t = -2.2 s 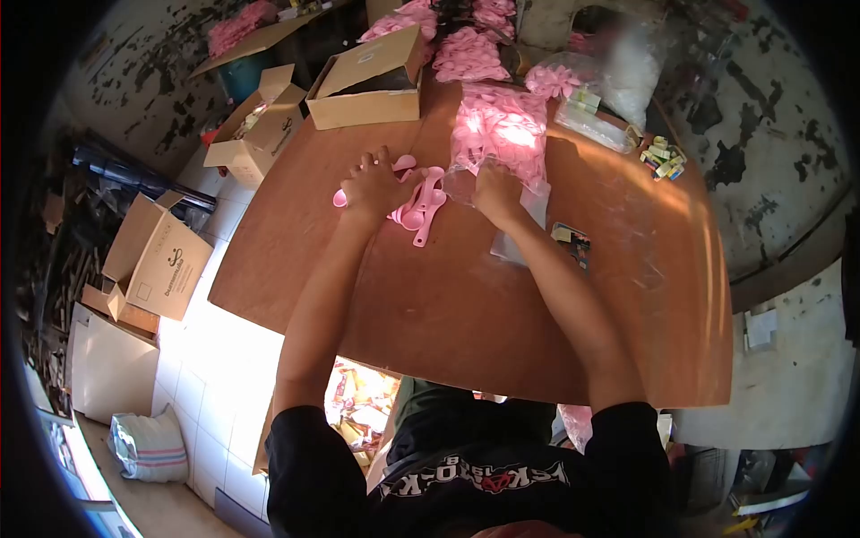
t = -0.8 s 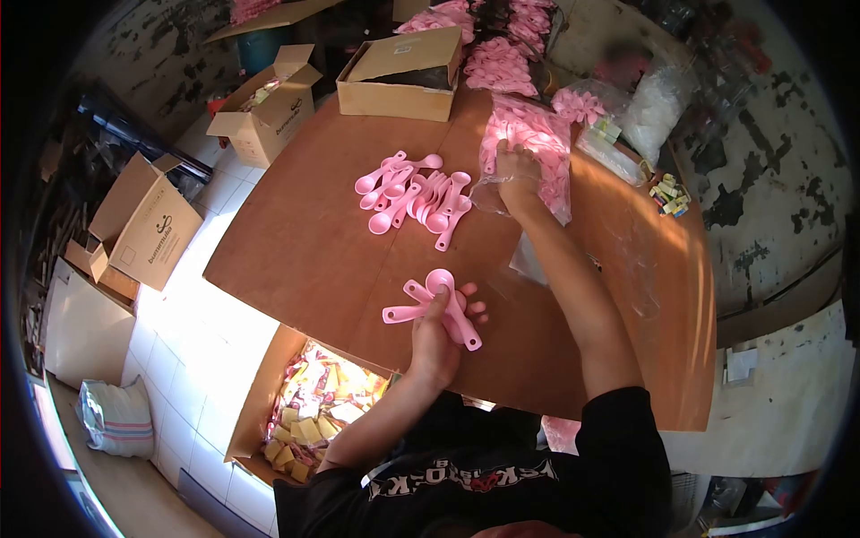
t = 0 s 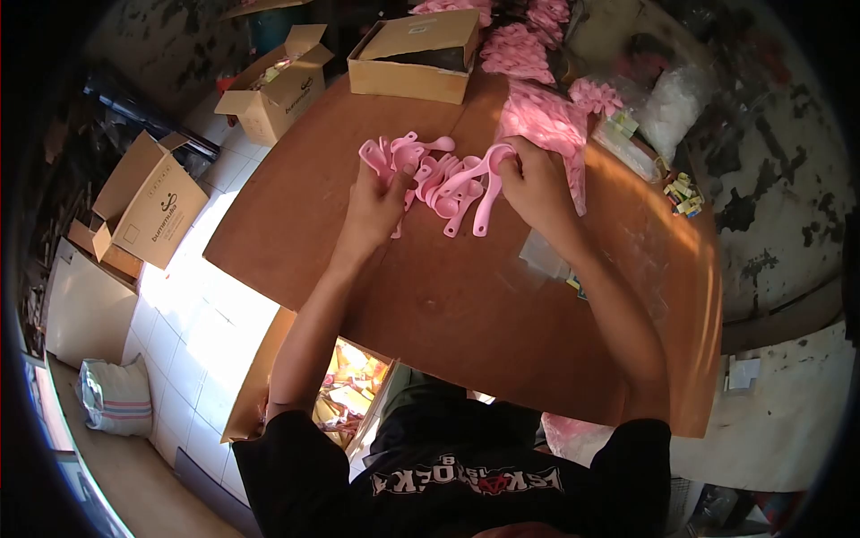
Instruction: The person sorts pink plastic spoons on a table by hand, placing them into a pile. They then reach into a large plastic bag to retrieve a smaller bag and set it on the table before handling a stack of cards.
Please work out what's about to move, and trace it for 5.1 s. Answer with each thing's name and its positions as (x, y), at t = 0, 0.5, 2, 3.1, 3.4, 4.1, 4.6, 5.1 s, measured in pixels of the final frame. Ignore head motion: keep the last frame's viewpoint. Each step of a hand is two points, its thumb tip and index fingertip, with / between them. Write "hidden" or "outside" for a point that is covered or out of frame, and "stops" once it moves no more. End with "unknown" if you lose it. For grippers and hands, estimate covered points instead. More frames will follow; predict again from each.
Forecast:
bunch of pink plastic spoons: (489, 175) (451, 146) hidden hidden hidden hidden hidden hidden
bunch of pink plastic spoons: hidden hidden (556, 209) (420, 266) (376, 193) (393, 159) hidden hidden
pink plastic spoon: hidden hidden hidden (526, 188) (460, 187) hidden hidden hidden
left hand: (410, 164)/(403, 158) (423, 149)/(410, 132) (533, 270)/(527, 247) (431, 272)/(442, 237) (385, 203)/(382, 176) (404, 169)/(379, 126) (394, 175)/(367, 138) (390, 183)/(372, 148)
right hand: (507, 158)/(504, 153) (464, 154)/(468, 145) (583, 236)/(580, 214) (539, 198)/(544, 196) (493, 198)/(494, 196) (530, 184)/(531, 182) (524, 152)/(538, 141) (533, 159)/(537, 155)

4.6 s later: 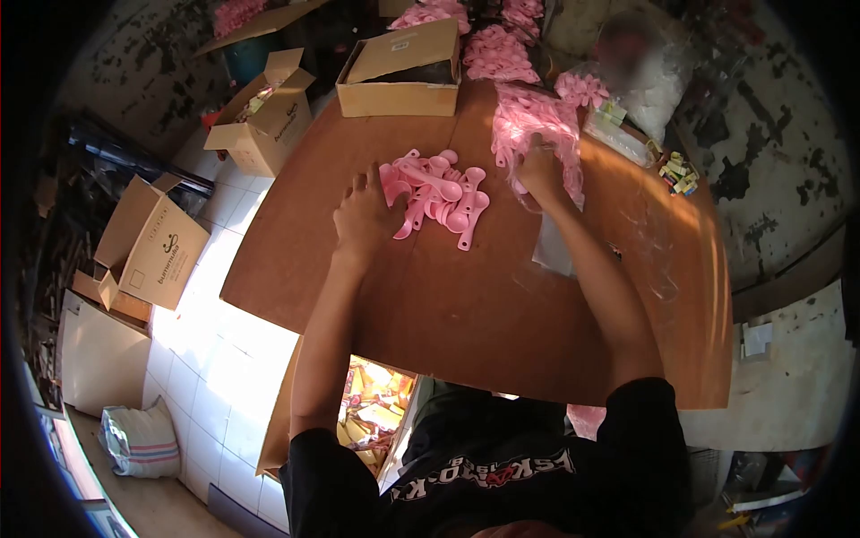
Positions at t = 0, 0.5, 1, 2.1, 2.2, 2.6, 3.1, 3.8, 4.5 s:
bunch of pink plastic spoons: hidden hidden (546, 224) (470, 283) (453, 282) (397, 251) (424, 147) hidden hidden
left hand: (403, 197)/(371, 164) (401, 207)/(378, 174) (512, 268)/(495, 234) (486, 278)/(479, 263) (467, 277)/(456, 260) (411, 248)/(393, 229) (426, 158)/(412, 126) (442, 157)/(408, 126) (489, 232)/(470, 193)
right hand: (522, 158)/(535, 145) (532, 162)/(535, 158) (548, 210)/(540, 219) (482, 228)/(466, 241) (509, 197)/(509, 192) (538, 201)/(540, 182) (448, 181)/(455, 169) (501, 148)/(522, 132) (517, 166)/(531, 143)

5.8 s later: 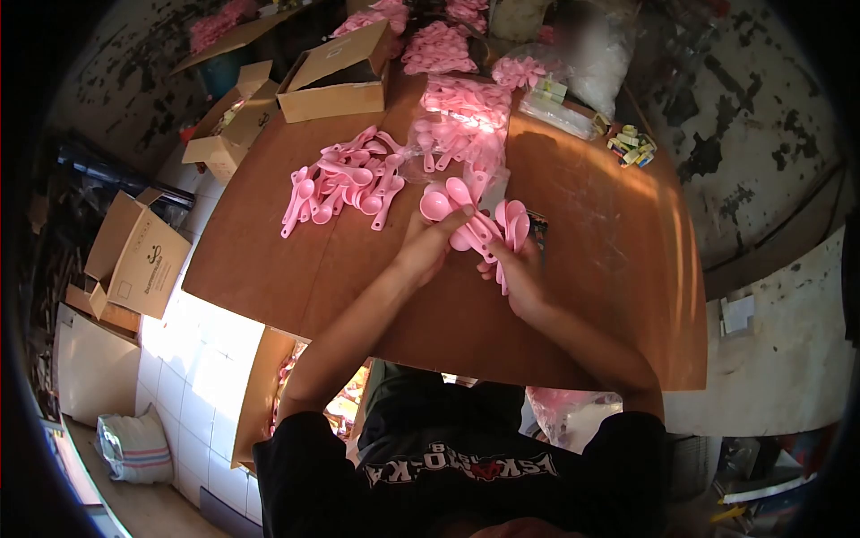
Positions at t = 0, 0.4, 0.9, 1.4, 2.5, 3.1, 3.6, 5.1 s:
bunch of pink plastic spoons: (460, 215) (420, 218) (343, 200) (296, 176) hidden hidden hidden hidden
bunch of pink plastic spoons: (511, 231) (496, 216) (424, 177) (391, 151) (348, 249) (323, 277) (324, 277) hidden
left hand: (469, 206)/(468, 196) (433, 217)/(429, 196) (350, 196)/(351, 171) (301, 170)/(304, 156) (373, 256)/(386, 247) (314, 267)/(340, 272) (315, 268)/(342, 272) (349, 194)/(334, 158)
right hand: (491, 238)/(488, 236) (480, 212)/(475, 205) (406, 173)/(409, 166) (379, 162)/(382, 167) (363, 271)/(360, 203) (430, 152)/(436, 137) (441, 149)/(447, 140) (462, 162)/(475, 149)

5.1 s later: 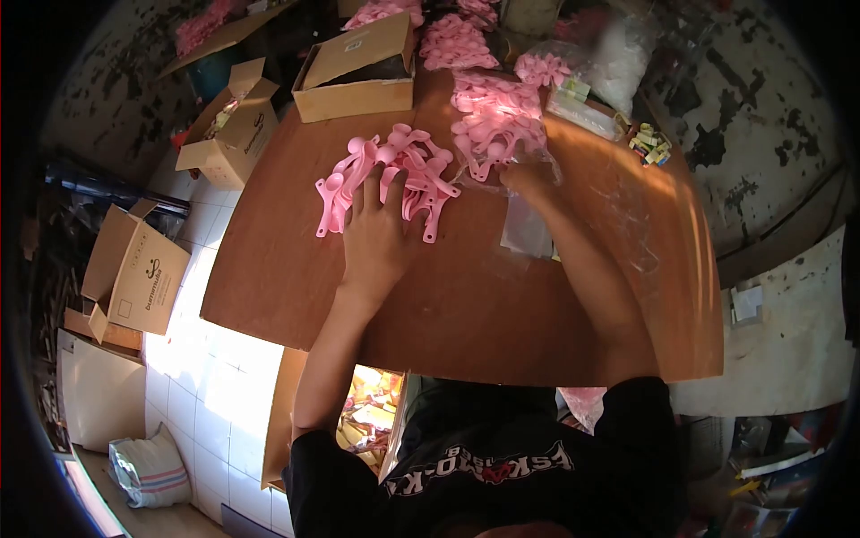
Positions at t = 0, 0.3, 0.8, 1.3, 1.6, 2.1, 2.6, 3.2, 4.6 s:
bunch of pink plastic spoons: hidden hidden (519, 175) (504, 250) (503, 254) (484, 260) (427, 213) (391, 146) hidden
left hand: (417, 210)/(402, 170) (446, 258)/(433, 214) (501, 264)/(486, 236) (483, 239)/(500, 226) (462, 247)/(475, 242) (478, 261)/(465, 261) (415, 213)/(407, 212) (353, 145)/(340, 129) (442, 239)/(433, 195)
right hand: (507, 168)/(517, 153) (505, 170)/(512, 147) (516, 196)/(517, 185) (518, 279)/(509, 243) (517, 271)/(524, 220) (499, 267)/(484, 247) (442, 212)/(434, 196) (403, 147)/(404, 137) (471, 177)/(476, 175)

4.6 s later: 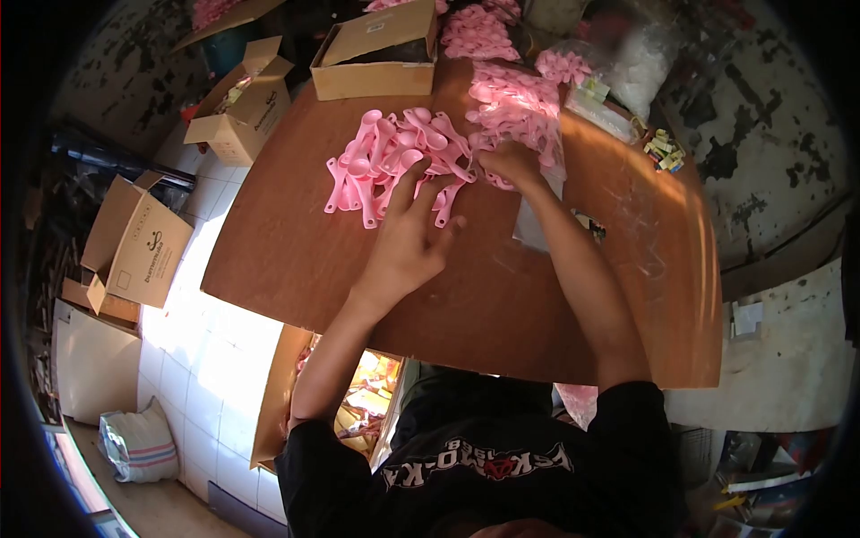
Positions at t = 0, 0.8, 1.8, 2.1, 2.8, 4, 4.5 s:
bunch of pink plastic spoons: hidden (530, 196) (455, 205) (443, 137) hidden hidden hidden
left hand: (458, 223)/(453, 178) (500, 229)/(488, 214) (443, 215)/(451, 202) (376, 167)/(387, 159) (403, 157)/(378, 124) (446, 308)/(438, 277) (452, 308)/(442, 279)
right hand: (487, 166)/(492, 164) (524, 200)/(514, 184) (463, 215)/(455, 199) (445, 148)/(439, 147) (439, 177)/(433, 172) (509, 128)/(522, 116) (509, 140)/(519, 121)

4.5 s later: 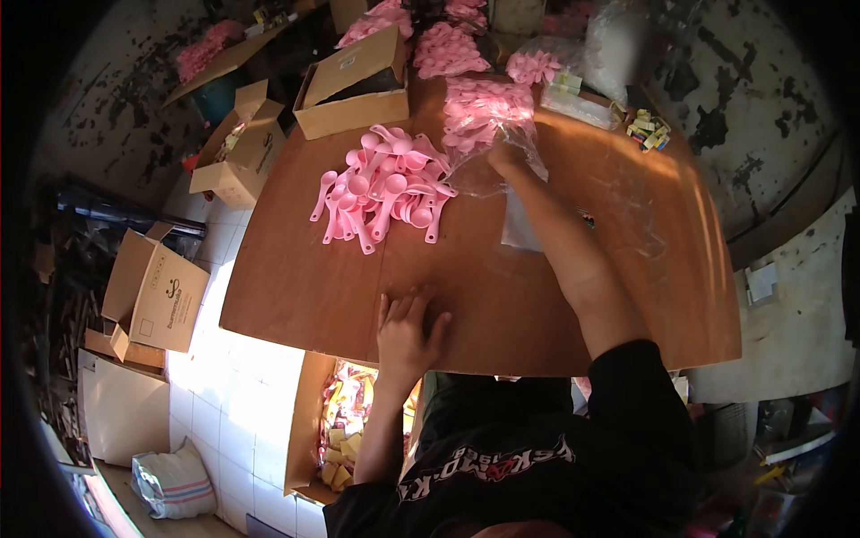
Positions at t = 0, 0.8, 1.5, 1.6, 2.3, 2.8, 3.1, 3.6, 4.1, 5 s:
bunch of pink plastic spoons: hidden (483, 228) (424, 261) (410, 262) (409, 259) (316, 184) (326, 158) hidden hidden hidden
pink plastic spoon: hidden hidden hidden hidden hidden (481, 233) (481, 233) (490, 235) (440, 248) (434, 280)
left hand: (444, 316)/(431, 289) (475, 236)/(478, 226) (432, 260)/(435, 248) (423, 260)/(427, 249) (424, 260)/(411, 250) (333, 201)/(322, 184) (339, 172)/(333, 160) (350, 167)/(333, 167) (458, 287)/(441, 257) (446, 305)/(435, 288)
right hand: (488, 149)/(495, 129) (486, 238)/(479, 209) (454, 276)/(440, 234) (443, 282)/(425, 241) (459, 173)/(461, 174) (431, 182)/(425, 183) (398, 170)/(396, 167) (475, 215)/(479, 193) (442, 219)/(444, 208) (494, 131)/(498, 125)

